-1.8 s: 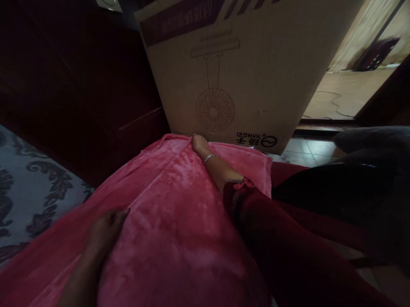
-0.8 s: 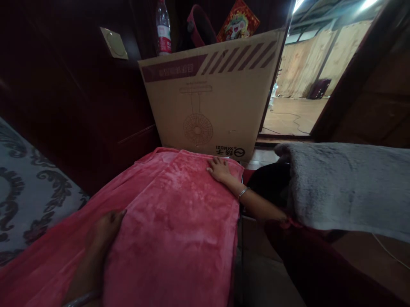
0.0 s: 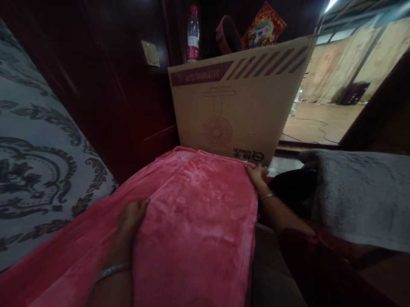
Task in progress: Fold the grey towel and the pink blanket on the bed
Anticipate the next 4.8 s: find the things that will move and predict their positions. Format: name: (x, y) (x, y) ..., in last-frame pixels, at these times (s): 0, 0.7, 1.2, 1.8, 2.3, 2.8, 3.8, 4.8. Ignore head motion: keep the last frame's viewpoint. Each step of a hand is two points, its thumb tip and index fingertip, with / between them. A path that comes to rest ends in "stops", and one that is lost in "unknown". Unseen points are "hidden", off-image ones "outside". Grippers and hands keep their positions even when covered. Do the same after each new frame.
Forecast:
light pink fleece blanket: (192, 239) (192, 246) (162, 291) (182, 267) (192, 247) (171, 247) (169, 251) (191, 258)
pink fleece blanket with white tag: (109, 205) (104, 214) (88, 237) (62, 246) (92, 222) (96, 220) (103, 215) (103, 215)
left hand: (148, 199)/(145, 209) (185, 208)/(185, 195) (140, 185)/(162, 185) (160, 189)/(161, 188) (163, 193)/(161, 192) (165, 194)/(163, 192) (166, 194)/(165, 194) (179, 204)/(179, 195)
right hand: (246, 166)/(254, 167) (241, 161)/(244, 160) (211, 255)/(201, 242) (259, 153)/(256, 144) (234, 163)/(229, 159) unknown

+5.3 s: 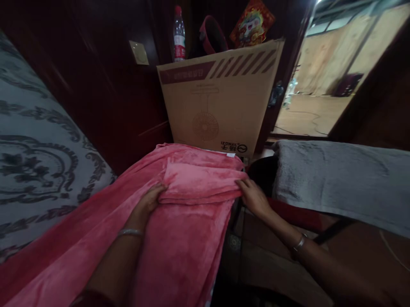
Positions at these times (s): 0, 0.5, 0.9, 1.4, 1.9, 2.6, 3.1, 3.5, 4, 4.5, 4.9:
light pink fleece blanket: (176, 230) (149, 266) outside outside outside outside outside outside outside outside outside
right hand: (244, 193)/(234, 182) (210, 247)/(193, 239) (198, 287)/(179, 281) outside outside outside (232, 201)/(226, 191) (214, 212)/(210, 196) (215, 217)/(209, 199) (187, 257)/(174, 233) outside

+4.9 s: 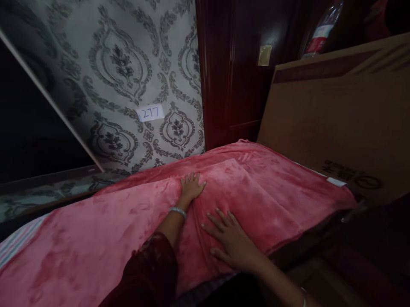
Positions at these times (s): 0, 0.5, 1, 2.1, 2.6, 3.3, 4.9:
light pink fleece blanket: (160, 222) (166, 215) (169, 217) (160, 229) (158, 231) (158, 227) (163, 235)
left hand: (205, 181)/(198, 174) (208, 171)/(202, 166) (211, 178)/(201, 172) (216, 199)/(207, 186) (238, 243)/(228, 211) (216, 205)/(215, 192) outside/(75, 295)
right hand: (211, 251)/(201, 224) (225, 177)/(220, 169) (227, 172)/(227, 167) (252, 187)/(251, 179) (239, 222)/(233, 205) (242, 189)/(237, 175) unknown

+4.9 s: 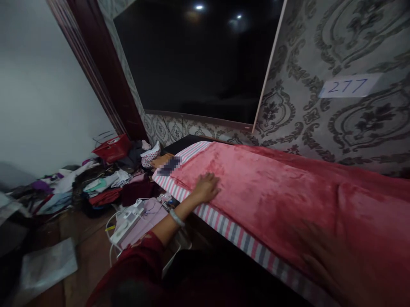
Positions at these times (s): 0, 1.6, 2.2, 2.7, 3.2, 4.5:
light pink fleece blanket: (288, 200) (294, 199) (312, 211) (310, 219) (310, 220) (318, 223)
left hand: (219, 190)/(220, 180) (185, 158)/(182, 159) (267, 222)/(281, 223) (263, 225)/(280, 224) (278, 231)/(291, 234) (299, 262)/(313, 254)

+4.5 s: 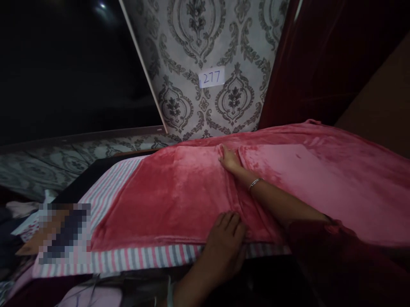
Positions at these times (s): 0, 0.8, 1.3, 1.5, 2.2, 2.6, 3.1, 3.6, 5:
light pink fleece blanket: (240, 194) (243, 189) (237, 190) (244, 190) (239, 191) (243, 191) (241, 189) (244, 189) (252, 177)
left hand: (243, 244)/(247, 229) (201, 215)/(195, 195) (185, 183)/(186, 172) (185, 183)/(185, 172) (192, 160)/(190, 153) (194, 159)/(190, 152) (198, 200)/(201, 184) (177, 198)/(172, 187) (222, 105)/(219, 102)
right hand: (219, 159)/(221, 146) (206, 184)/(210, 168) (190, 182)/(190, 170) (209, 177)/(213, 164) (204, 158)/(209, 151) (214, 155)/(221, 149) (203, 215)/(204, 192) (231, 214)/(224, 198) (276, 201)/(275, 178)

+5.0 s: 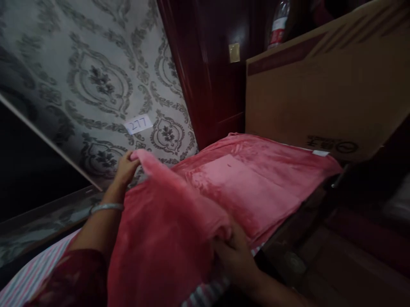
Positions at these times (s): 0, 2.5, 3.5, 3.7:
light pink fleece blanket: (192, 213) (177, 255) (172, 241) (171, 238)
left hand: (152, 153)/(149, 150) (34, 188)/(47, 194) outside (140, 269)/(140, 247)
right hand: (205, 236)/(202, 211) (234, 159)/(228, 153) (240, 240)/(229, 231) (205, 230)/(195, 212)

